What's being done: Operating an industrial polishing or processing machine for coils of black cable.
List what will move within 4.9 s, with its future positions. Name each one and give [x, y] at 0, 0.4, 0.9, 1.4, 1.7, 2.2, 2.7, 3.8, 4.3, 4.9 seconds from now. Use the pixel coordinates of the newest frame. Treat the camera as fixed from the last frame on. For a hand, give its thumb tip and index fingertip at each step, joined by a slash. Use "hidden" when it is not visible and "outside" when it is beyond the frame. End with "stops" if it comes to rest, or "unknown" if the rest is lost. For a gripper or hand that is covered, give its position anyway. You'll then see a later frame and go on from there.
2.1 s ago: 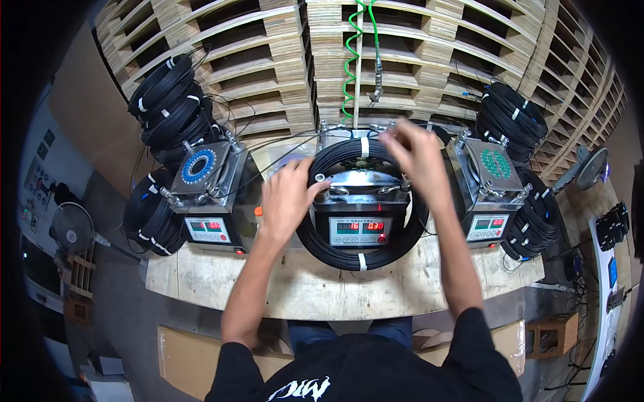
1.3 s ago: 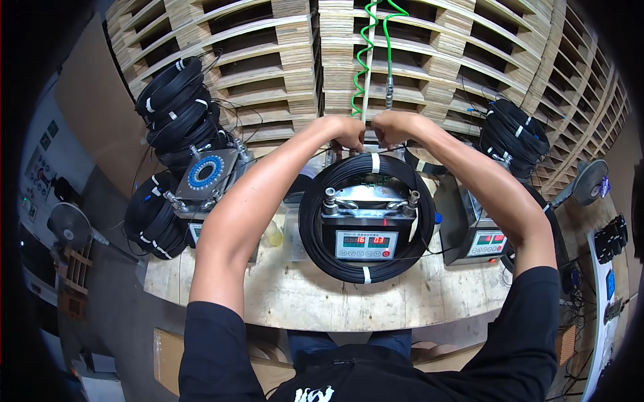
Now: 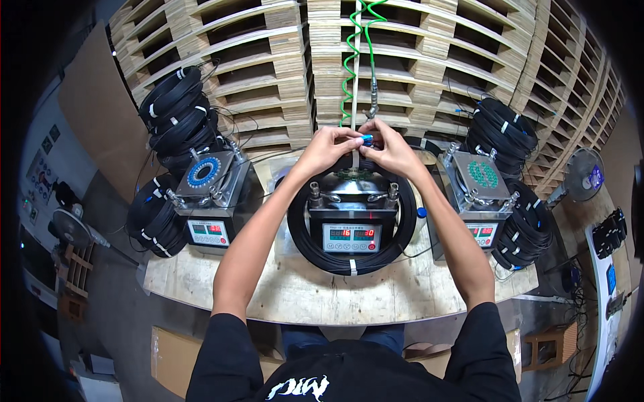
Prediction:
black cable coil with white tape: [351, 216] [353, 213] [354, 212] [351, 212] [351, 212] [345, 207] [343, 212] [344, 326] [342, 321] [344, 314]
left hand: [361, 142]/[361, 140] [354, 137]/[357, 144] [331, 152]/[343, 148] [340, 174]/[339, 149] [341, 174]/[341, 152] [339, 165]/[343, 144] [328, 160]/[333, 134] [337, 289]/[338, 273] [336, 280]/[333, 269] [335, 275]/[329, 265]
right hand: [361, 149]/[362, 133] [364, 145]/[366, 141] [396, 161]/[374, 149] [370, 176]/[373, 156] [377, 170]/[377, 153] [372, 162]/[370, 139] [365, 156]/[365, 141] [359, 287]/[360, 273] [354, 281]/[357, 267] [355, 276]/[358, 262]

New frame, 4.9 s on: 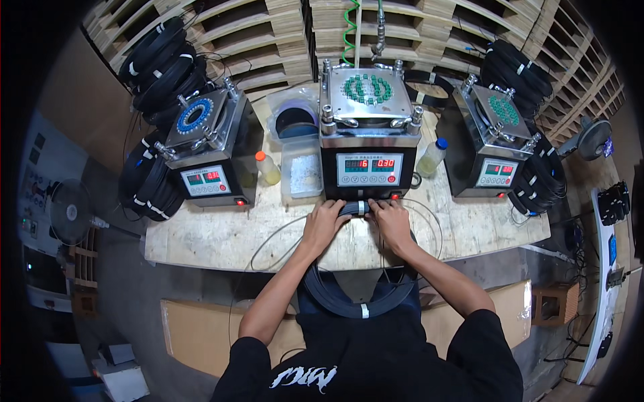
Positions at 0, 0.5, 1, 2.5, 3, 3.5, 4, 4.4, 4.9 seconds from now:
square metal fixture plate with green holders: [367, 89] [367, 89] [371, 87] [311, 63] [323, 56] [328, 58] stops
metal spray gun on green hose: [379, 42] [379, 42] [379, 42] [357, 48] [408, 47] [413, 94] [427, 92] [405, 89] [390, 39]
left hand: [348, 216]/[342, 205] [304, 142]/[303, 145] [358, 110]/[344, 90] [304, 96]/[298, 101] [321, 90]/[306, 101] [325, 89]/[314, 98] stops
right hand: [369, 216]/[372, 201] [410, 145]/[409, 143] [398, 74]/[398, 80] [353, 49]/[361, 31] [397, 37]/[395, 30] [403, 80]/[400, 71] [416, 82]/[411, 77] [395, 78]/[390, 77] [382, 28]/[377, 29]

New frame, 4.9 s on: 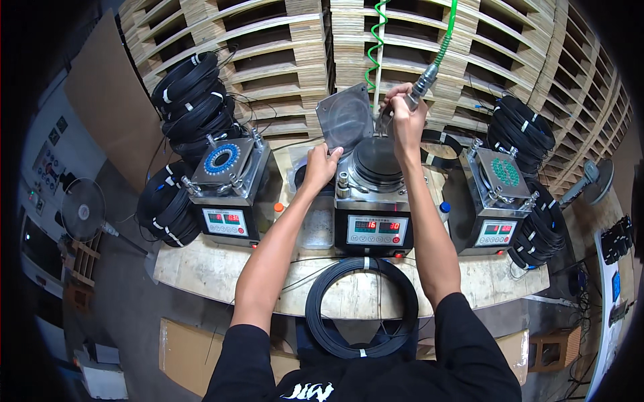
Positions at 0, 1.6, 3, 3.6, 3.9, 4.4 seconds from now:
metal spray gun on green hose: [401, 108] [472, 198] [419, 155] [430, 158] [455, 166] [473, 163]
round black polishing pad: [378, 157] [388, 163] [365, 127] [365, 127] [382, 157] [385, 157]
left hand: [341, 149]/[328, 158] [389, 170]/[398, 165] [353, 132]/[355, 116] [354, 131]/[356, 116] [364, 155]/[383, 144] [373, 173]/[385, 161]
right hand: [394, 96]/[389, 97] [458, 178]/[449, 179] [407, 138]/[402, 137] [422, 138]/[415, 135] [444, 145]/[439, 136] [461, 142]/[455, 134]

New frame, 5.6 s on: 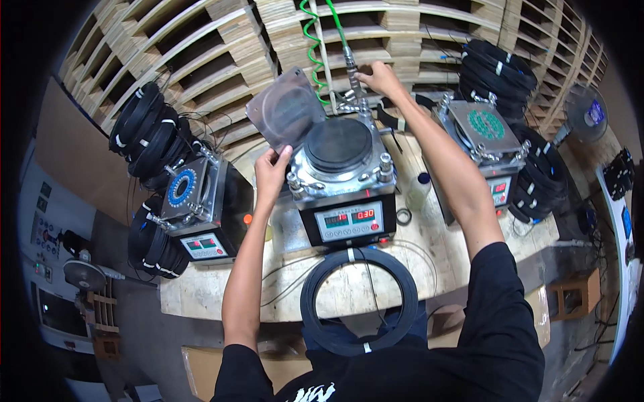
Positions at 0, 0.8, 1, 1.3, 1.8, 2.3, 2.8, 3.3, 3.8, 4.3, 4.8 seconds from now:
square metal fixture plate with green holders: [286, 111] [283, 109] [286, 109] [287, 108] [288, 109] [289, 110] [290, 111] [280, 106] [284, 107] [284, 112] [321, 102]
metal spray gun on green hose: [357, 90] [329, 75] stops
clear bottle with blue cap: [423, 193] [422, 174] [395, 128] [331, 138] [341, 122] [314, 121] [339, 125] [422, 177] [423, 198] [417, 200] [417, 200]
left hand: [288, 149]/[288, 150] [288, 142]/[285, 145] [288, 142]/[285, 147] [291, 141]/[281, 154] [294, 141]/[289, 144] [296, 140]/[290, 147] [294, 141]/[289, 148] [287, 138]/[281, 149] [287, 141]/[280, 151] [293, 141]/[290, 147] [310, 146]/[302, 120]
right hand: [354, 77]/[359, 71] [413, 180]/[427, 160] [408, 142]/[404, 111] [364, 116]/[335, 108] [354, 95]/[351, 95] [330, 96]/[321, 95] [370, 106]/[348, 96] [416, 179]/[429, 154] [412, 190]/[432, 166] [263, 73]/[276, 77] [349, 81]/[351, 70]

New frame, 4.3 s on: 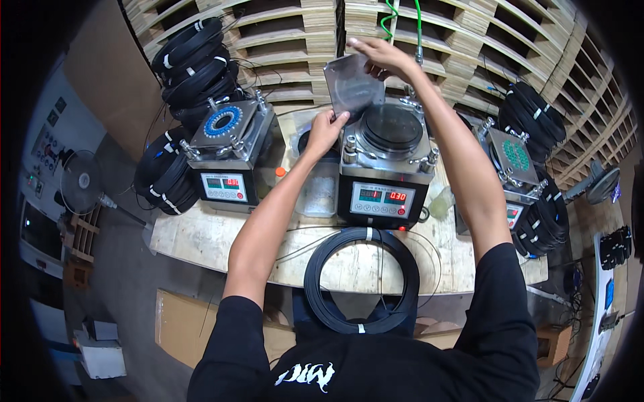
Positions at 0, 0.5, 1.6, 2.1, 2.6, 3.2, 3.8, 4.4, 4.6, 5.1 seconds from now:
black cable coil with white tape: [362, 280] [362, 280] [362, 280] [362, 280] [362, 284] [305, 267] [185, 171] [200, 161] [205, 163] [200, 166]
square metal fixture plate with green holders: [354, 84] [397, 87] [391, 125] stops
left hand: [348, 114]/[342, 119] [373, 121]/[368, 97] [359, 129]/[355, 120] [322, 175]/[321, 169] [349, 245]/[343, 230] [274, 240]/[264, 212] [188, 133]/[187, 119] [202, 117]/[213, 107] [205, 117]/[215, 109] [202, 106]/[206, 104]
right hand: [350, 43]/[355, 52] [424, 79]/[425, 71] [418, 132]/[420, 124] [440, 189]/[441, 187] [393, 245]/[405, 238] [341, 231]/[341, 200] [230, 132]/[251, 111] [249, 124]/[267, 112] [257, 118]/[269, 111] [260, 104]/[250, 95]

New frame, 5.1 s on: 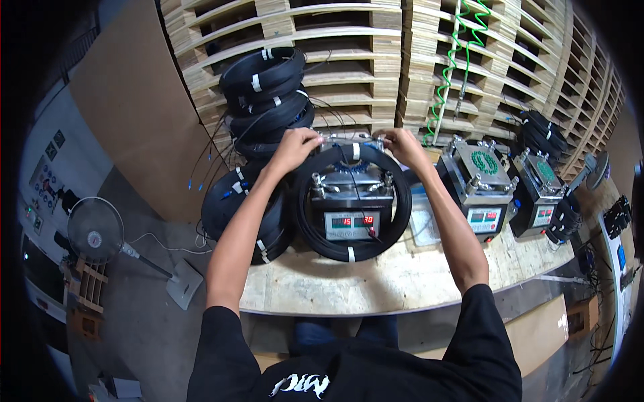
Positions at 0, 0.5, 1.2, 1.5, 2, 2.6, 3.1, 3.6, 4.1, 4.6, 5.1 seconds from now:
black cable coil with white tape: [353, 202] [347, 195] [351, 194] [350, 191] [349, 190] [347, 184] [348, 183] [348, 185] stops
left hand: [323, 139]/[322, 137] [337, 142]/[339, 140] [362, 143]/[360, 141] [344, 127]/[345, 127] [336, 130]/[338, 127] [337, 143]/[337, 140] [334, 145]/[336, 141] [335, 143]/[332, 139] [340, 144]/[340, 140] stops
right hand: [387, 144]/[376, 134] [366, 148]/[363, 138] [391, 141]/[391, 137] [394, 139]/[395, 137] [374, 129]/[372, 127] [365, 143]/[360, 141] [366, 139]/[368, 139] [360, 142]/[355, 140] [364, 140]/[363, 139] [364, 141]/[362, 142] [365, 146]/[362, 145]

